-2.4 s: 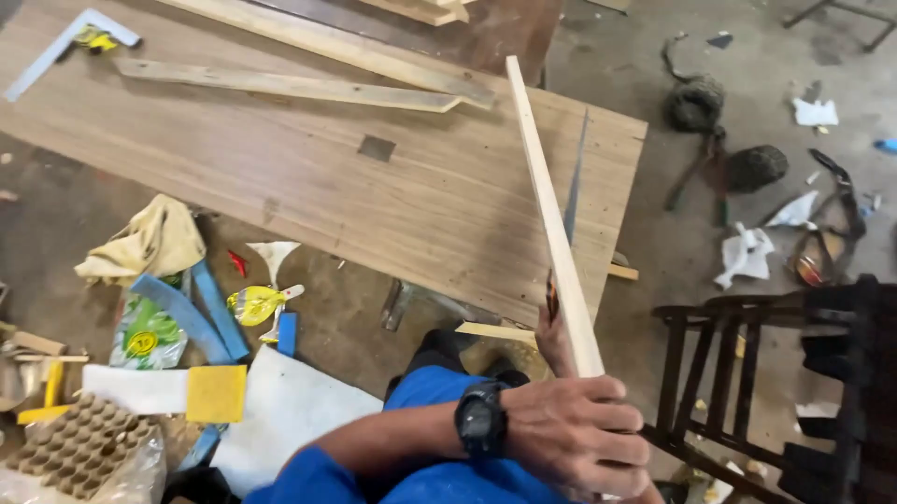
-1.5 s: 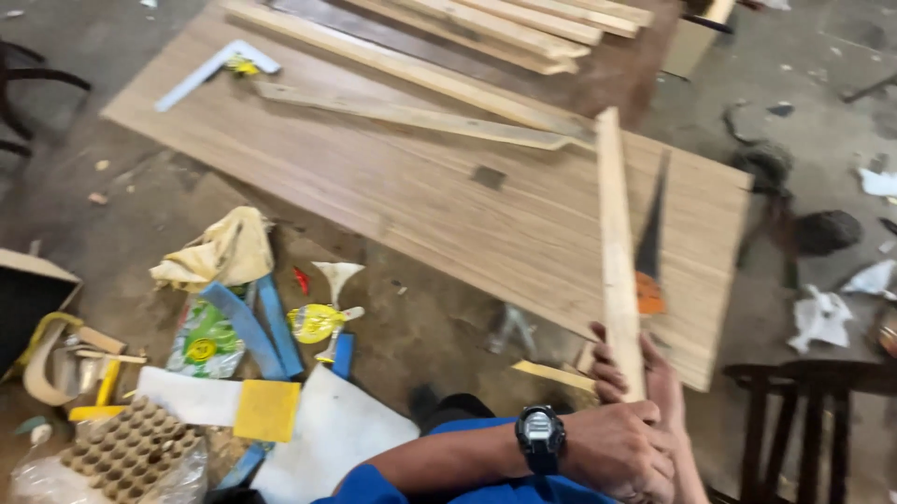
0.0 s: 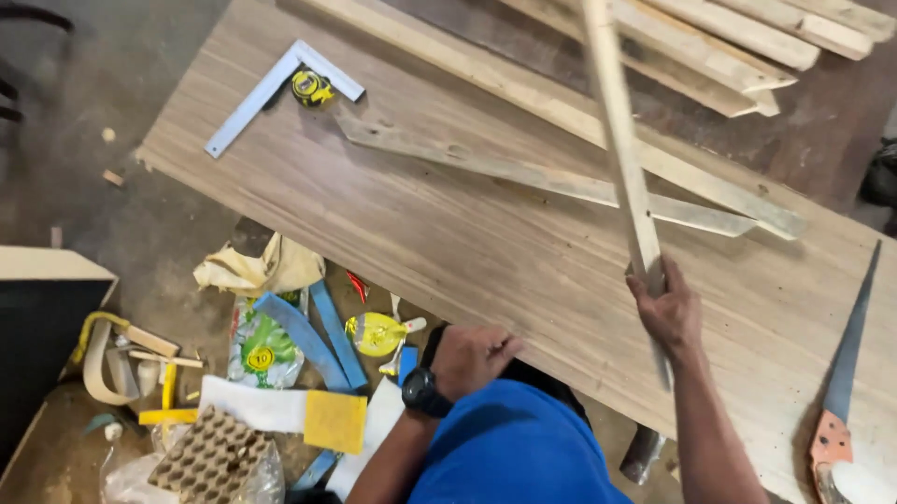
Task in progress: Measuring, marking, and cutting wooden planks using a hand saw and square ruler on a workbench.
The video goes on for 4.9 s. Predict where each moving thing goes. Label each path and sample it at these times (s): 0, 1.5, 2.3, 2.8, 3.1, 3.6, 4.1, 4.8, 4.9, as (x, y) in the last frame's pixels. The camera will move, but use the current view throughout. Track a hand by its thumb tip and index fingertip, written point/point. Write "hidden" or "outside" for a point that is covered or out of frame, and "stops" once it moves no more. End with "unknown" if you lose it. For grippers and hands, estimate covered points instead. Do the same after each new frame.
pale plank with angled ends: (624, 154) (537, 30) stops
grey-stained plank with angled ends: (547, 178) (543, 164) (539, 346) (563, 355) (562, 334) (534, 289) (557, 290) (570, 304) (570, 303)
long pale square-ended plank: (540, 101) (498, 74) (476, 256) (500, 264) stops
left hand: (522, 344)/(502, 350) (508, 86)/(515, 67) (500, 269)/(488, 256) (504, 258)/(517, 245) (525, 315)/(539, 283) (468, 273)/(485, 246) (475, 266)/(493, 240) (492, 281)/(504, 257) (491, 280)/(503, 256)
right hand: (628, 277)/(659, 253) (550, 180)/(562, 157) (559, 377)/(571, 348) (577, 379)/(585, 351) (566, 356)/(578, 327) (560, 306)/(566, 291) (575, 311)/(591, 299) (598, 329)/(608, 317) (601, 330)/(611, 318)

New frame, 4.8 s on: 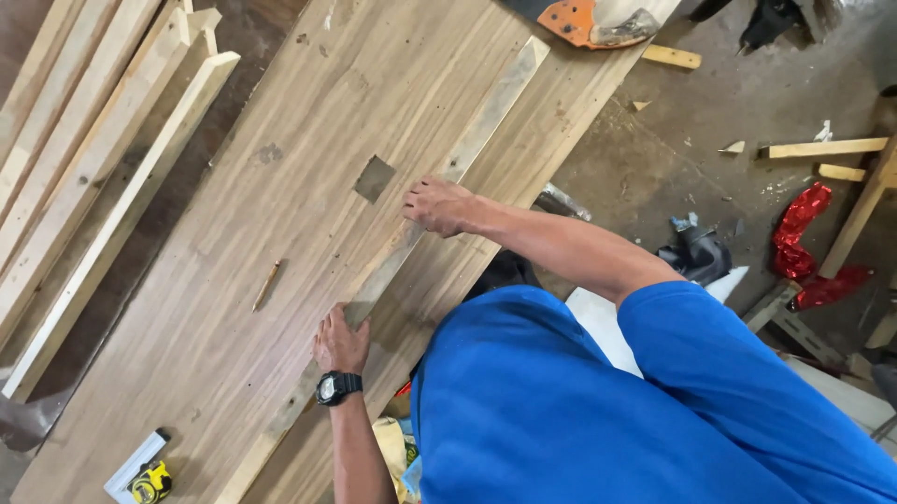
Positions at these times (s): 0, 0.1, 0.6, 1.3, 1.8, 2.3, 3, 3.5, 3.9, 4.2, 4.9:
grey-stained plank with angled ends: (402, 245) (401, 245) (399, 246) (407, 239) (396, 244) (395, 245) (403, 253) (398, 254) (395, 254) (410, 226) (410, 226)
left hand: (368, 321)/(346, 306) (368, 321)/(345, 305) (368, 320)/(345, 304) (364, 323)/(346, 309) (334, 337)/(337, 326) (330, 327)/(341, 337) (351, 341)/(336, 329) (355, 347)/(316, 326) (420, 263)/(406, 250) (497, 150)/(472, 120) (308, 294)/(256, 274)
right hand: (428, 225)/(416, 214) (428, 224)/(416, 213) (423, 218)/(413, 214) (419, 219)/(412, 210) (433, 218)/(411, 205) (430, 222)/(407, 210) (447, 205)/(425, 191) (435, 230)/(414, 196) (564, 278)/(567, 275) (598, 224)/(598, 227) (635, 153)/(633, 162)

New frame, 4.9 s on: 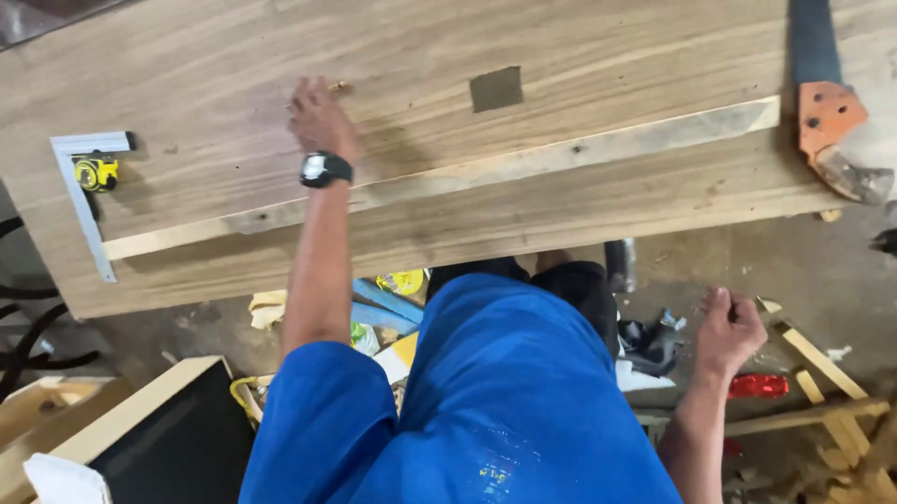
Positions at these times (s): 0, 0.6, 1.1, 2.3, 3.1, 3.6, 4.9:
orange pencil: (322, 91) (633, 248) (806, 260) (786, 152) (766, 221) (749, 299) (234, 266)
left hand: (351, 138)/(318, 79) (600, 250)/(607, 245) (691, 161)/(695, 99) (666, 147)/(680, 108) (674, 148)/(679, 110) (690, 157)/(693, 91) (241, 259)/(237, 261)
right hand: (725, 290)/(715, 294) (615, 259)/(635, 237) (782, 252)/(777, 242) (768, 148)/(756, 143) (745, 217)/(745, 207) (740, 295)/(735, 285) (272, 183)/(289, 181)

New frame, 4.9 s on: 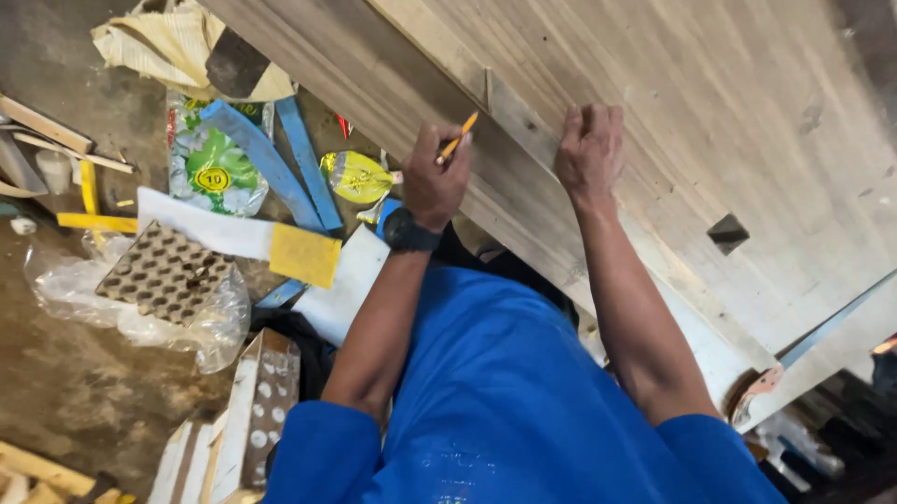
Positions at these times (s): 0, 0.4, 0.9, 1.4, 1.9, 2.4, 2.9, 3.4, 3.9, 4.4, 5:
grey-stained plank with angled ends: (631, 241) (631, 241) (631, 241) (631, 241) (631, 241) (631, 241) (631, 241) (631, 241) (616, 214) (695, 99) (708, 87)
orange pencil: (457, 139) (468, 105) (469, 179) (473, 101) (464, 104) (468, 175) (472, 40) outside outside stops
left hand: (465, 137)/(458, 134) (476, 101)/(471, 101) (478, 178)/(472, 187) (479, 102)/(475, 106) (470, 97)/(467, 102) (476, 169)/(473, 173) outside outside (551, 159)/(568, 133) (606, 5)/outside (590, 352)/(564, 341)
right hand: (573, 109)/(578, 122) (569, 108)/(576, 122) (576, 108)/(579, 120) (576, 107)/(581, 119) (577, 104)/(581, 115) (574, 105)/(578, 115) (576, 112)/(581, 119) (572, 105)/(576, 111) (664, 284)/(693, 278) (555, 403)/(551, 403) (628, 409)/(630, 402)

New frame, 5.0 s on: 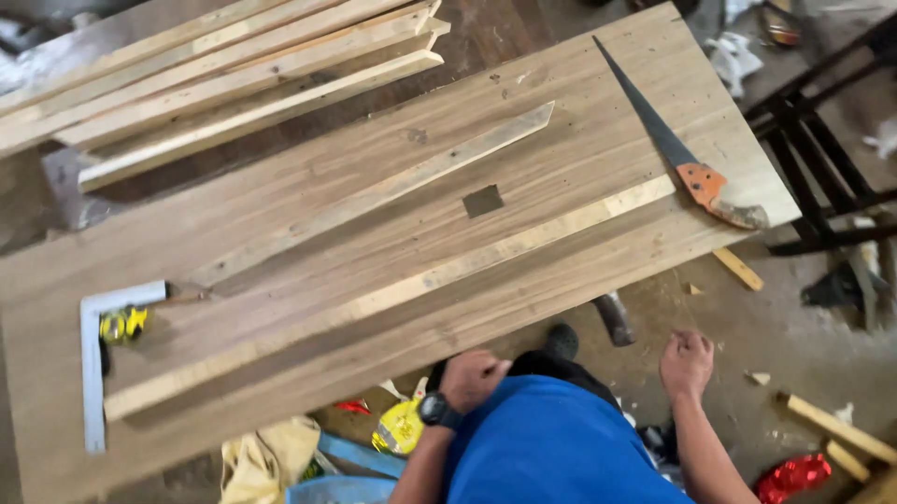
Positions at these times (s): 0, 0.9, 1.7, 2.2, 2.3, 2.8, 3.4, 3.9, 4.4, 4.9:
long pale square-ended plank: (413, 287) (413, 287) (402, 294) (414, 295) (427, 293) (474, 274) (511, 271) (489, 281) (651, 215) (686, 224)
hand saw with orange handle: (683, 161) (718, 191) (553, 257) (791, 345) (817, 361) outside outside outside outside (894, 212)
left hand: (509, 364)/(489, 380) (552, 359)/(536, 381) (479, 264)/(463, 246) (504, 277)/(495, 253) (529, 274)/(518, 251) (594, 263)/(588, 239) (710, 232)/(702, 196) (740, 212)/(736, 182) (754, 212)/(737, 186) (775, 181)/(764, 167)
right hand: (677, 338)/(674, 330) (743, 259)/(749, 256) (580, 331)/(578, 336) (725, 412)/(725, 413) (747, 421)/(749, 421) (853, 465)/(853, 459) (865, 420)/(866, 417) (868, 374)/(875, 374) outside (869, 266)/(877, 274)

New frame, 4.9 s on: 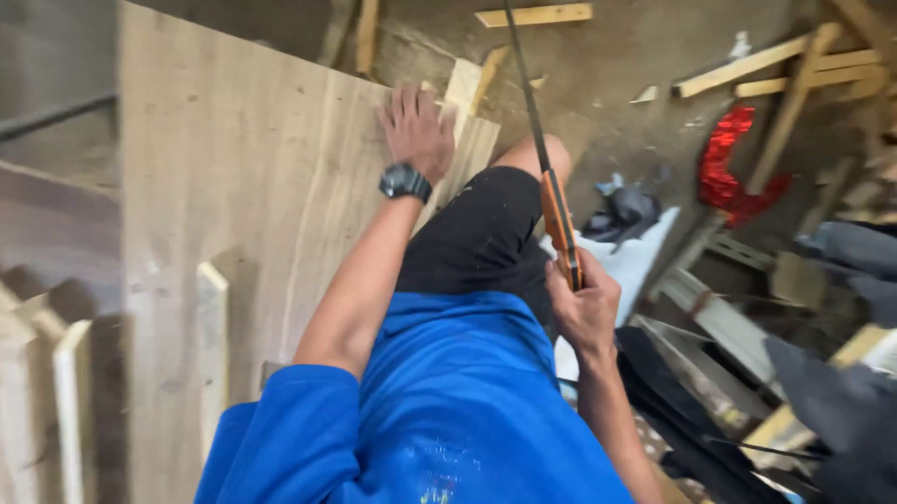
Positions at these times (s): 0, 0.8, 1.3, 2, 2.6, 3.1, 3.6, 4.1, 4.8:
long pale square-ended plank: (454, 105) (460, 75) stops
hand saw with orange handle: (544, 165) (478, 83) (469, 81) (488, 121) (493, 119) (484, 96) (464, 58) (481, 99) (458, 52)
left hand: (451, 111)/(430, 92) (448, 56)/(454, 93) (445, 51)/(454, 89) (448, 52)/(454, 83) (449, 57)/(453, 81) (440, 65)/(448, 73) (461, 75)/(449, 97) (451, 80)/(447, 94) (448, 88)/(452, 87)
right hand: (554, 265)/(562, 280) (511, 160)/(515, 139) (502, 159)/(508, 136) (522, 201)/(528, 173) (521, 200)/(530, 178) (513, 181)/(520, 155) (485, 131)/(491, 113) (507, 180)/(511, 156) (487, 135)/(494, 124)

